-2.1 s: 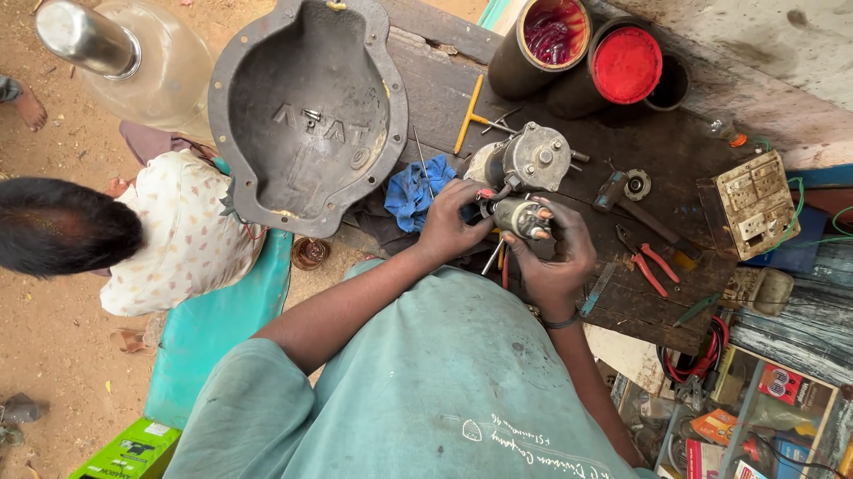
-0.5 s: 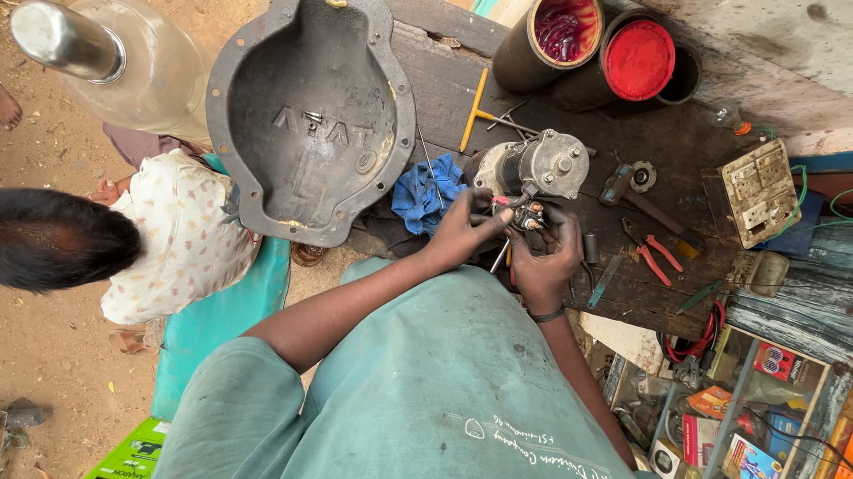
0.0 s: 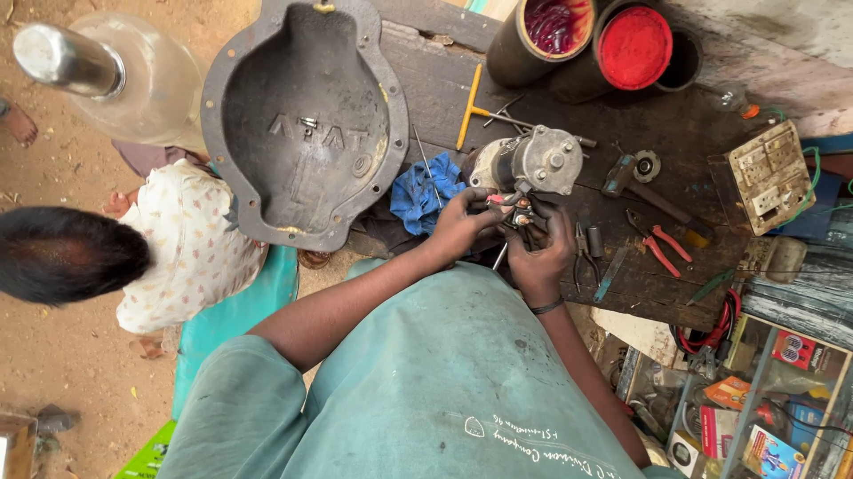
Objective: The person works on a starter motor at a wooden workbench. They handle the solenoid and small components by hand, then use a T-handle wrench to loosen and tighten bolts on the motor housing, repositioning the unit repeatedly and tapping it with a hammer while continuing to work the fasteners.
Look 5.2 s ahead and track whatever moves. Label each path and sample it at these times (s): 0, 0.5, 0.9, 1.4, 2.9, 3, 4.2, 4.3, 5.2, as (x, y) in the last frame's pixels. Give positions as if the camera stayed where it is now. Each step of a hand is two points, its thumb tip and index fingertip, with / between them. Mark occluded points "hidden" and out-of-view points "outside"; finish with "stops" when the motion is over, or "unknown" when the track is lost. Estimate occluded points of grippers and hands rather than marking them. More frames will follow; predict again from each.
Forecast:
starter motor: (530, 162) (530, 162) (522, 157) (524, 149) (526, 142) (526, 142) (507, 124) (497, 133) (483, 142)
cylindrical metal solenoid: (518, 213) (512, 200) (506, 203) (503, 201) (507, 198) (507, 198) (495, 177) (490, 186) (471, 190)
left hand: (500, 209)/(496, 192) (495, 200)/(497, 194) (496, 198)/(492, 183) (392, 152)/(381, 144) (491, 251)/(490, 238) (515, 252)/(509, 239) (522, 193)/(512, 182) (511, 194)/(504, 185) (480, 196)/(481, 190)
right hand: (505, 223)/(529, 205) (492, 221)/(534, 194) (495, 219)/(563, 159) (492, 211)/(517, 200) (511, 244)/(511, 230) (524, 242)/(528, 235) (495, 51)/(497, 58) (480, 68)/(491, 60) (466, 89)/(482, 87)

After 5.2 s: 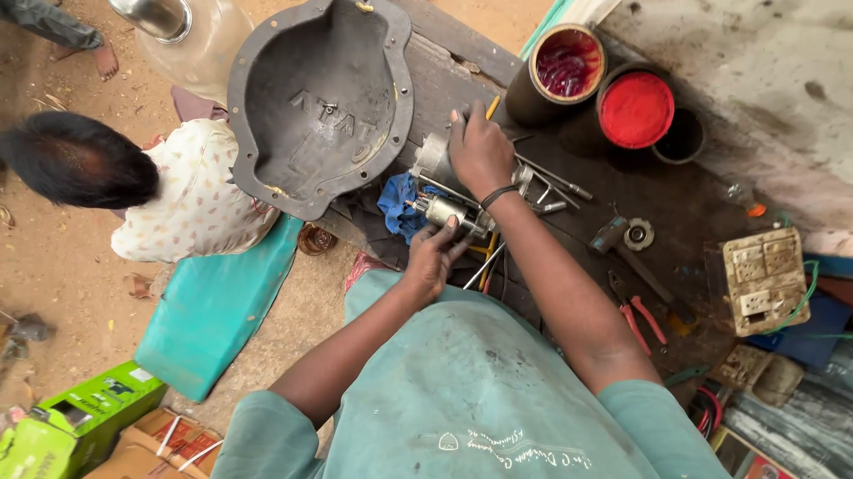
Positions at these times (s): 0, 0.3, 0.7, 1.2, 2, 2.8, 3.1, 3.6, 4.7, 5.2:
starter motor: (460, 166) (468, 171) (474, 175) (470, 178) (478, 179) stops
cylindrical metal solenoid: (445, 213) (449, 219) (454, 216) (450, 218) (452, 218) (459, 220) stops
small solenoid mounting screw: hidden hidden (525, 197) (515, 228) (494, 236) (491, 231) (492, 230) (491, 230) (494, 241) hidden
left hand: (450, 219)/(456, 216) (458, 226)/(459, 218) (461, 226)/(460, 217) (458, 226)/(460, 220) (459, 228)/(464, 225) (463, 219)/(467, 226) (472, 220)/(477, 228) stops
right hand: (455, 115)/(473, 118) (479, 135)/(488, 136) (528, 198)/(533, 195) (523, 232)/(528, 226) (503, 241)/(508, 238) (499, 239)/(503, 235) (500, 237)/(503, 235) (497, 237)/(500, 233) (517, 250)/(515, 245) (494, 252)/(506, 264)

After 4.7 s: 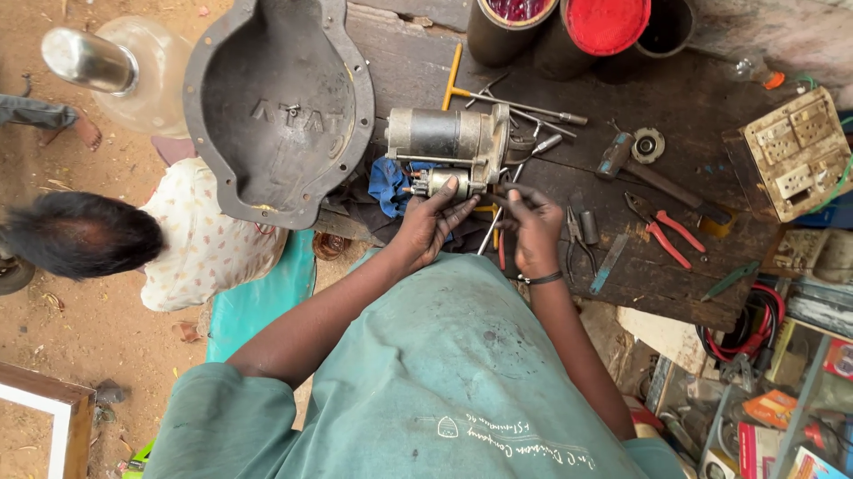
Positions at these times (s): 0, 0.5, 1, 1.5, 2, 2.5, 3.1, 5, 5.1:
starter motor: (446, 137) (442, 135) (439, 135) (441, 136) (442, 138) (442, 135) (438, 134) hidden (418, 161)
cylindrical metal solenoid: (446, 184) (441, 181) (440, 182) (440, 184) (441, 185) (441, 182) (438, 181) hidden (423, 205)
silver T-handle socket wrench: (507, 196) (503, 198) (520, 188) (607, 183) (595, 188) (598, 199) (563, 186) stops
right hand: (510, 193)/(507, 188) (495, 198)/(511, 206) (515, 192)/(518, 183) (573, 182)/(584, 177) (560, 189)/(571, 183) (575, 190)/(580, 192) (559, 222)/(566, 211) outside outside

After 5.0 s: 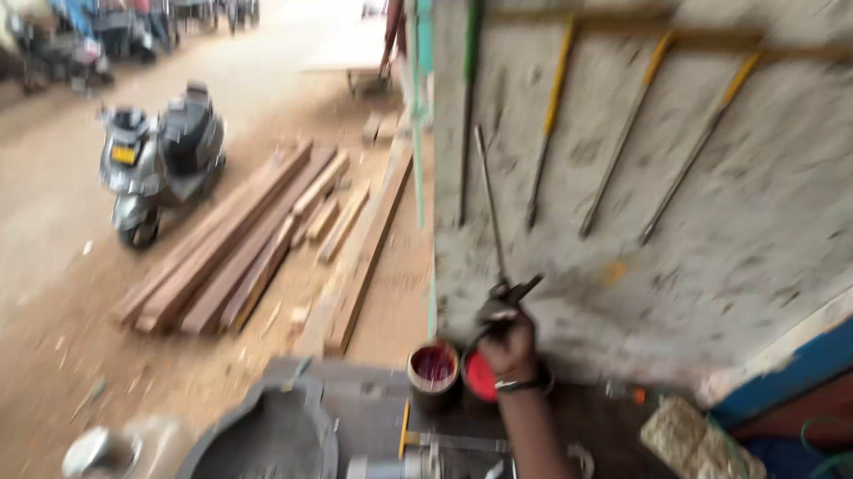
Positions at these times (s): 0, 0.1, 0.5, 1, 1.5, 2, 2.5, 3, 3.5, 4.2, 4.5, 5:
starter motor: hidden (394, 471) (419, 417) (418, 428) (416, 431) stops
cylindrical metal solenoid: hidden outside (414, 461) (415, 472) (413, 476) outside stops
long black-handled T-wrench: (493, 226) (512, 262) outside outside outside outside outside outside outside outside outside outside
right hand: (513, 293)/(505, 287) (538, 328)/(525, 321) outside outside outside outside/(597, 478) outside outside (588, 478)/(584, 472) outside/(583, 471) outside/(574, 463) outside/(582, 474)

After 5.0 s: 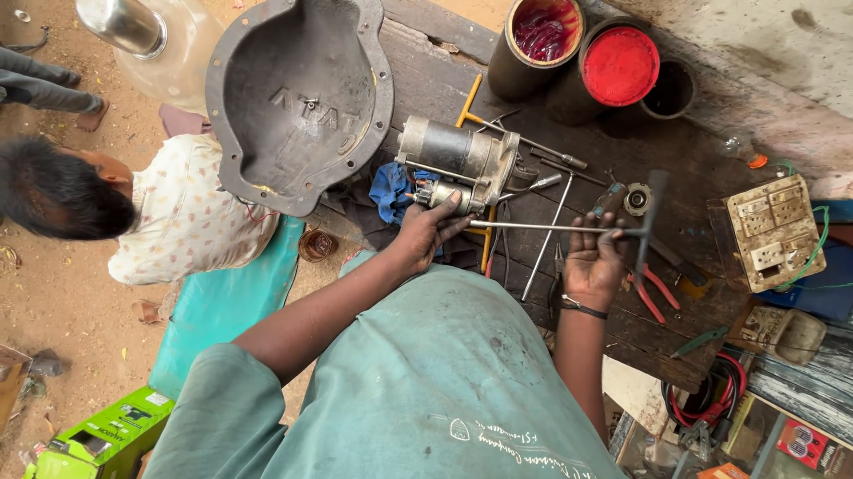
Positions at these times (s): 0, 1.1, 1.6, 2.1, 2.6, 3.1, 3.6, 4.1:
long black-handled T-wrench: (562, 228) (574, 226) (567, 228) (571, 228) (577, 236) (573, 239) (573, 245) (555, 246)
left hand: (454, 194)/(460, 199) (479, 209)/(483, 212) (465, 191)/(481, 206) (468, 189)/(482, 204) (456, 187)/(459, 196) (461, 188)/(468, 199) stops
right hand: (612, 230)/(621, 222) (616, 238)/(638, 213) (608, 245)/(633, 221) (623, 241)/(622, 238) (632, 243)/(627, 236) (624, 249)/(623, 241) (617, 253)/(630, 249) (628, 277)/(636, 262)

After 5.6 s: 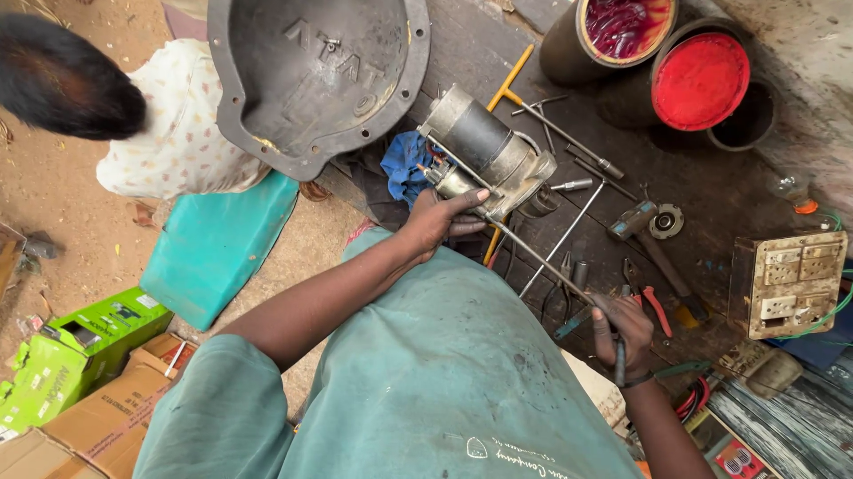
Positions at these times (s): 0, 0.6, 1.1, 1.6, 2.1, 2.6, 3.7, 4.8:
starter motor: (486, 146) (487, 139) (471, 123) (462, 118) (450, 108) (454, 108) (512, 153) (515, 140)
cylindrical metal solenoid: (457, 186) (455, 181) (444, 158) (432, 153) (427, 150) (442, 156) (510, 139) hidden
long black-handled T-wrench: (553, 270) (557, 262) (559, 290) (536, 258) (515, 243) (515, 243) (515, 243) hidden
left hand: (482, 193)/(482, 192) (481, 188)/(480, 187) (458, 156)/(458, 194) (448, 143)/(460, 164) (443, 143)/(454, 160) (438, 128)/(452, 140) (508, 174)/(529, 109) (487, 184)/(528, 128)
right hand: (593, 308)/(593, 293) (612, 294)/(603, 292) (584, 345)/(579, 335) (535, 330)/(548, 273) (469, 182)/(460, 117) (475, 177)/(468, 126) (529, 157)/(540, 124) (336, 10)/(333, 3)

